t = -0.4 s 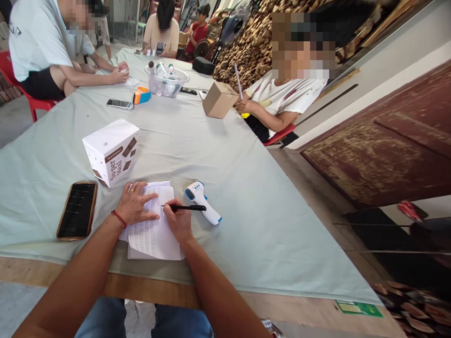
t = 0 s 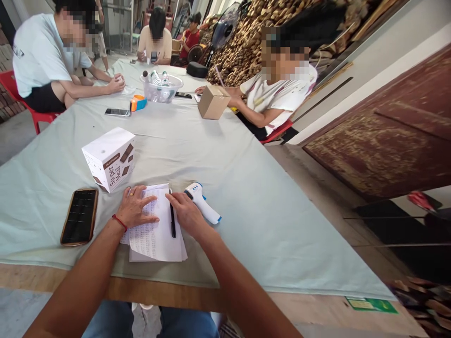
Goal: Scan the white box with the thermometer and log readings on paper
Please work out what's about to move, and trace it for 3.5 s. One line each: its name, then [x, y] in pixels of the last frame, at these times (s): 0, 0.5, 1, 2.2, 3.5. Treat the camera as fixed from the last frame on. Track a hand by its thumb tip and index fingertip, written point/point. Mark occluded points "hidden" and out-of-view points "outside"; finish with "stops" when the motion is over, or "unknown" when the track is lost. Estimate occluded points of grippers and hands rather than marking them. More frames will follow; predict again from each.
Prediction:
white Super Meal box: [110, 160] [108, 157] [119, 155] [147, 165] [111, 152]
white and blue infrared thermometer: [202, 202] [195, 195] [195, 186] [171, 194] [199, 188]
left hand: [157, 221]/[155, 200] [119, 179]/[87, 165] [125, 177]/[100, 164] [139, 180]/[131, 169] [123, 176]/[91, 161]
right hand: [176, 206]/[164, 199] [194, 200]/[203, 190] [188, 195]/[187, 192] [165, 201]/[162, 212] [191, 193]/[188, 190]

